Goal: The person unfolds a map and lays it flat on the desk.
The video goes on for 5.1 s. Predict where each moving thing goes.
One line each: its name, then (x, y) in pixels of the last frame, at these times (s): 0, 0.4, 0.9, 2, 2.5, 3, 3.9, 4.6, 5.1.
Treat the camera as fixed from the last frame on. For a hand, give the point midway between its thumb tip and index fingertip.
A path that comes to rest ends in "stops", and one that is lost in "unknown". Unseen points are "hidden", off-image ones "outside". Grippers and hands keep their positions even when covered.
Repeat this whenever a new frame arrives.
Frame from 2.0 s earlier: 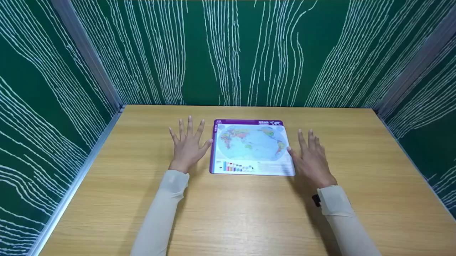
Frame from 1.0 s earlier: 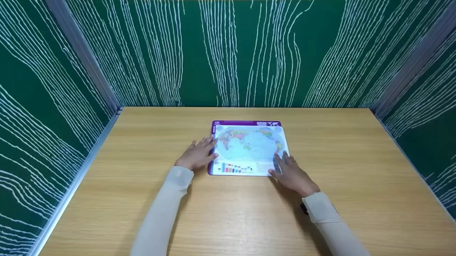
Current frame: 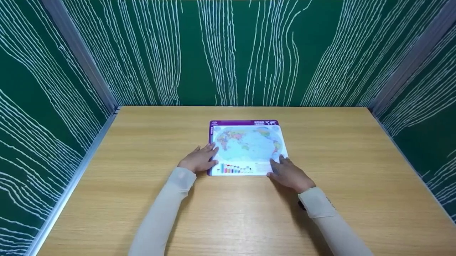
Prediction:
left hand: (228, 153) (227, 156) (228, 158) (229, 163) (230, 165) (232, 167) (229, 160) unknown
right hand: (279, 165) (279, 164) (280, 163) (281, 160) (281, 158) (281, 154) (281, 153) (271, 155) (266, 160)

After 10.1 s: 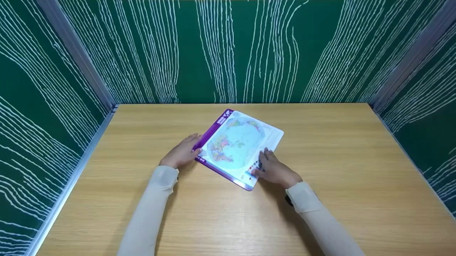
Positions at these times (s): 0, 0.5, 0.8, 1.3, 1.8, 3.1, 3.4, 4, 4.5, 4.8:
left hand: (211, 141) (216, 139) (218, 141) (219, 146) (219, 150) (222, 157) (223, 159) (223, 160) (223, 159) (220, 155)
right hand: (266, 161) (253, 170) (251, 172) (253, 175) (258, 174) (268, 168) (270, 166) (274, 165) (272, 163) (263, 156)

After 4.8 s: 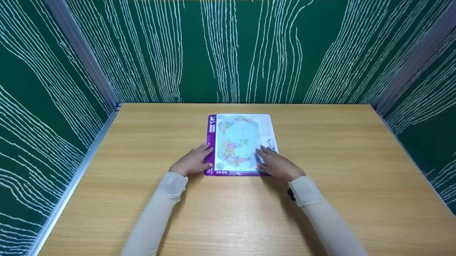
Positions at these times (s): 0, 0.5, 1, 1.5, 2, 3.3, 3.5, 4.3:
right hand: (265, 156) (242, 154) (231, 157) (227, 158) (226, 158) (225, 159) (225, 159) (228, 155)

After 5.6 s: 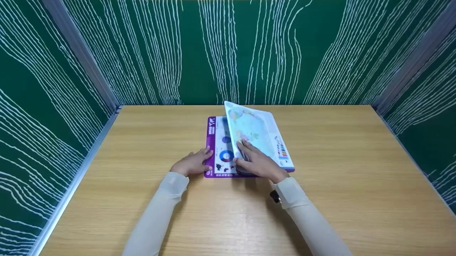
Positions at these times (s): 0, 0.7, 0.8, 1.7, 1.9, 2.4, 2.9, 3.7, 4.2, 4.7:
left hand: (222, 157) (219, 157) (218, 158) (205, 158) (203, 158) (198, 158) (191, 157) (173, 158) (166, 159) (161, 158)
right hand: (244, 148) (257, 147) (258, 147) (268, 149) unknown

